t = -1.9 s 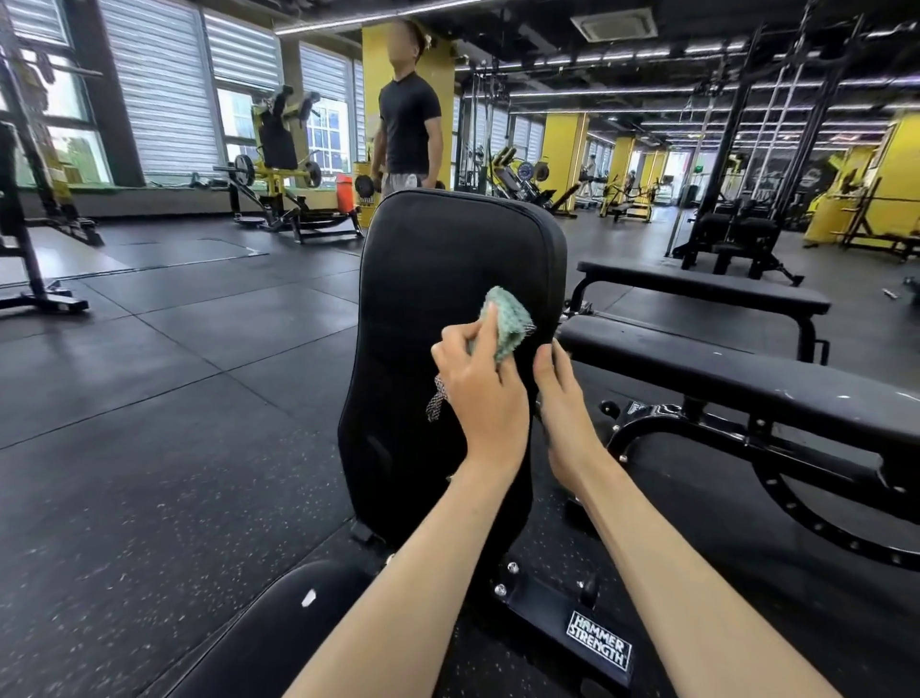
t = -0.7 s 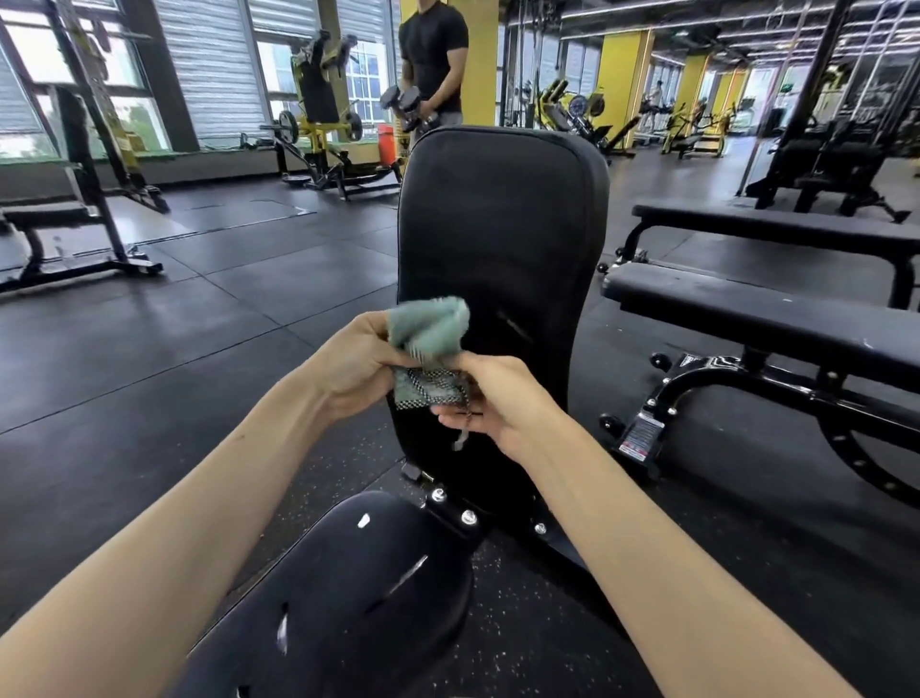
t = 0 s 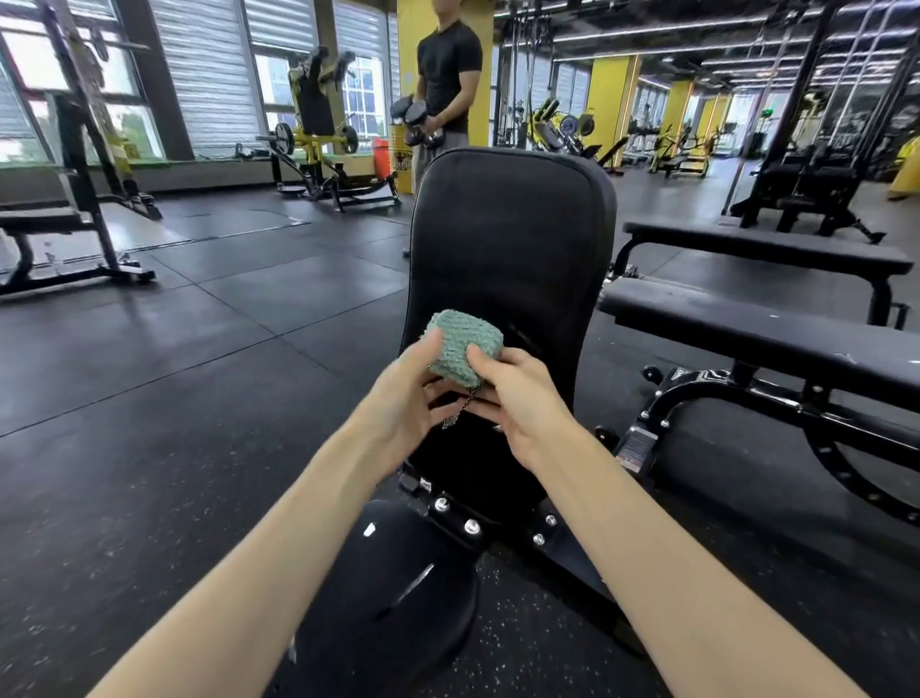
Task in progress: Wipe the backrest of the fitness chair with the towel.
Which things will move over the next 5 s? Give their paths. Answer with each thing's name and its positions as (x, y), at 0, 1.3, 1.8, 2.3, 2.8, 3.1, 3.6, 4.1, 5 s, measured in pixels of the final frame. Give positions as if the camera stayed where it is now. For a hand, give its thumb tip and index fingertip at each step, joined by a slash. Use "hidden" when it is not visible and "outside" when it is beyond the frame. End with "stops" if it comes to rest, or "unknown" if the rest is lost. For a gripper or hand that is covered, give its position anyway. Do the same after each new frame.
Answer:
small green towel: (464, 347) (426, 296) (431, 309) (543, 351) (530, 355) (477, 346) (384, 346) (450, 366) (524, 400)
left hand: (446, 332)/(468, 344) (410, 316)/(417, 287) (423, 329)/(420, 301) (534, 368)/(538, 337) (510, 364)/(522, 338) (460, 361)/(467, 331) (376, 367)/(363, 342) (443, 385)/(439, 357) (498, 418)/(512, 385)
right hand: (465, 349)/(465, 349) (570, 314)/(593, 288) (567, 315)/(582, 294) (566, 318)/(580, 300) (568, 316)/(584, 300) (572, 319)/(582, 304) (570, 320)/(578, 310) (567, 318)/(578, 310) (544, 346)/(570, 321)

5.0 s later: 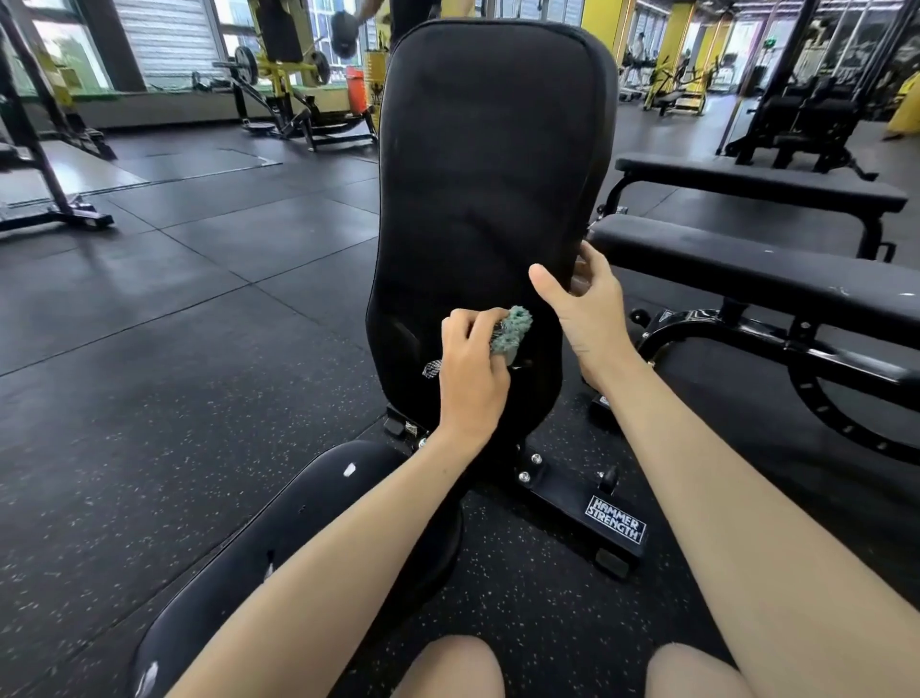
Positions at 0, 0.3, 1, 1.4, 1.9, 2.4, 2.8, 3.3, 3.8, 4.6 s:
small green towel: (509, 330) (475, 321) (372, 315) (380, 318) (494, 362) (511, 359) (465, 350) (368, 341) (383, 346) (542, 423)
left hand: (481, 350)/(497, 314) (450, 343)/(463, 305) (358, 328)/(352, 307) (375, 338)/(371, 313) (492, 379)/(484, 348) (499, 380)/(502, 344) (450, 370)/(457, 338) (359, 356)/(358, 341) (379, 368)/(378, 341) (526, 446)/(535, 403)
right hand: (532, 267)/(561, 241) (539, 302)/(556, 281) (544, 311)/(551, 298) (544, 310)/(552, 299) (542, 310)/(548, 302) (549, 310)/(552, 302) (549, 315)/(559, 300) (546, 318)/(558, 298) (546, 318)/(554, 298) (545, 323)/(556, 307)

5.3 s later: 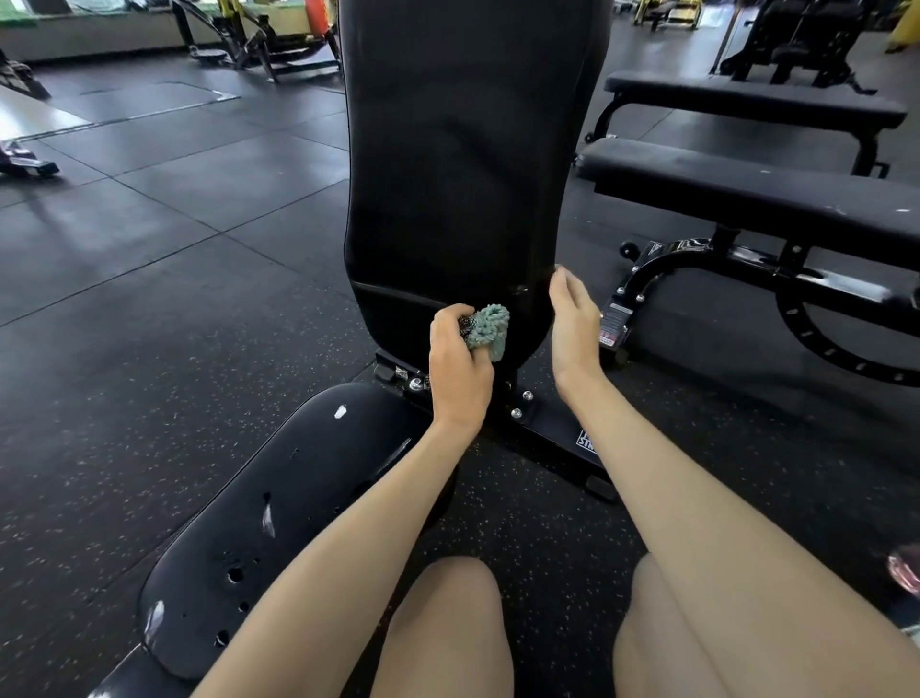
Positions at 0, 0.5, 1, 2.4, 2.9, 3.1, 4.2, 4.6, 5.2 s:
small green towel: (487, 330) (437, 315) (408, 309) (408, 318) (494, 373) (518, 391) (364, 323) (359, 319) (464, 379)
left hand: (475, 342)/(467, 312) (432, 322)/(416, 295) (403, 313)/(388, 292) (403, 344)/(406, 312) (489, 400)/(496, 364) (504, 410)/(512, 378) (348, 335)/(345, 314) (356, 343)/(356, 323) (470, 398)/(462, 374)
right hand: (554, 277)/(549, 267) (538, 314)/(550, 304) stops

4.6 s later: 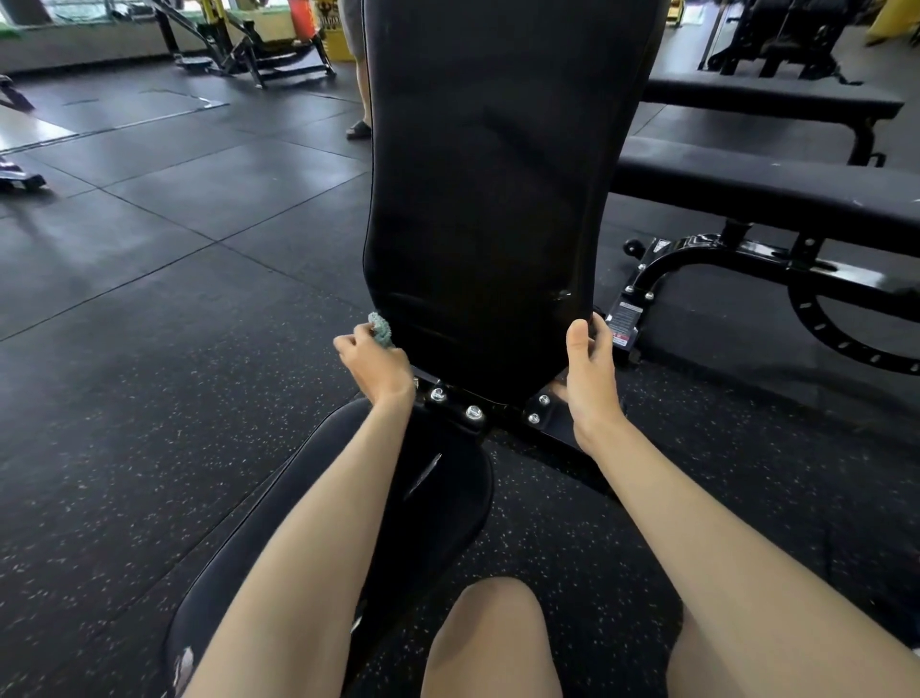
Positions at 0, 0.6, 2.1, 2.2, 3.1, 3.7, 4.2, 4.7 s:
small green towel: (379, 330) (496, 390) hidden (520, 267) (528, 300) (513, 271) (527, 334) (476, 370)
left hand: (378, 355)/(376, 334) (503, 410)/(494, 385) unknown
right hand: (574, 319)/(587, 309) (574, 318)/(583, 310) (590, 304)/(582, 295) (597, 299)/(582, 297) (593, 292)/(581, 286) (588, 304)/(582, 287) (603, 326)/(605, 311) (490, 380)/(487, 330)

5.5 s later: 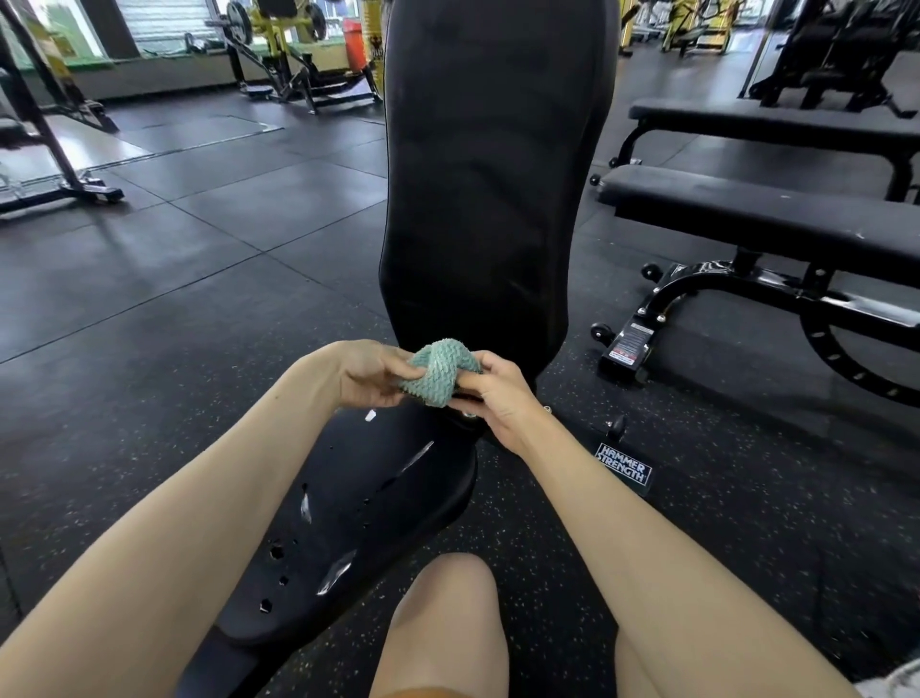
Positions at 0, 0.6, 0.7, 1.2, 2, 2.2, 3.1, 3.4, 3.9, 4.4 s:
small green towel: (438, 371) (429, 367) (434, 375) (450, 365) (529, 332) (471, 251) (538, 373) (477, 315) (382, 305) (428, 335)
left hand: (423, 378)/(437, 373) (418, 344)/(424, 301) (410, 354)/(424, 307) (459, 386)/(462, 342) (485, 346)/(521, 310) (461, 279)/(464, 236) (506, 379)/(535, 355) (459, 340)/(464, 302) (371, 335)/(379, 303) (403, 358)/(423, 328)
right hand: (450, 374)/(445, 365) (425, 382)/(420, 374) (435, 383)/(425, 378) (487, 345)/(450, 377) (595, 273)/(565, 276) (557, 288)/(560, 277) (540, 295)/(560, 274) (535, 303)/(558, 284) (527, 305)/(566, 286) (530, 305)/(558, 288)

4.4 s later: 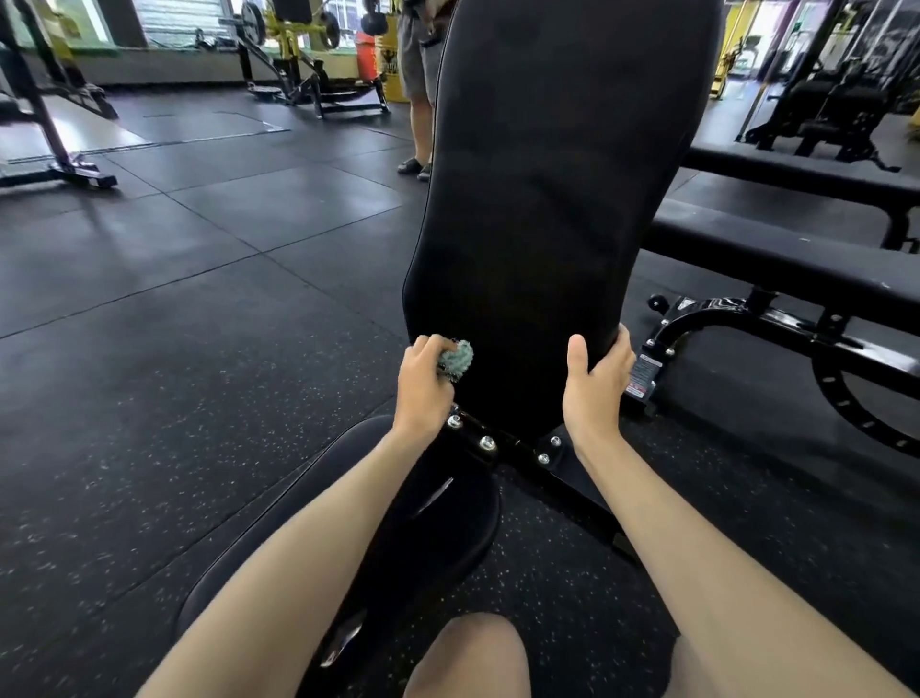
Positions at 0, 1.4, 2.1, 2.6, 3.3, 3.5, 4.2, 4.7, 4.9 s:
small green towel: (456, 360) (460, 382) (461, 365) (506, 397) (522, 365) (560, 400) (755, 84) (733, 27) outside
left hand: (426, 384)/(450, 352) (433, 401)/(458, 372) (450, 393)/(456, 355) (490, 420)/(502, 386) (515, 386)/(520, 350) (529, 414)/(561, 381) (712, 76)/(758, 53) (683, 11)/outside outside
right hand: (576, 337)/(605, 321) (575, 338)/(609, 322) (575, 338)/(608, 322) (573, 342)/(605, 327) (580, 343)/(604, 325) (615, 321)/(608, 322) (675, 105)/(674, 104) (646, 112)/(689, 79) (644, 119)/(689, 83)

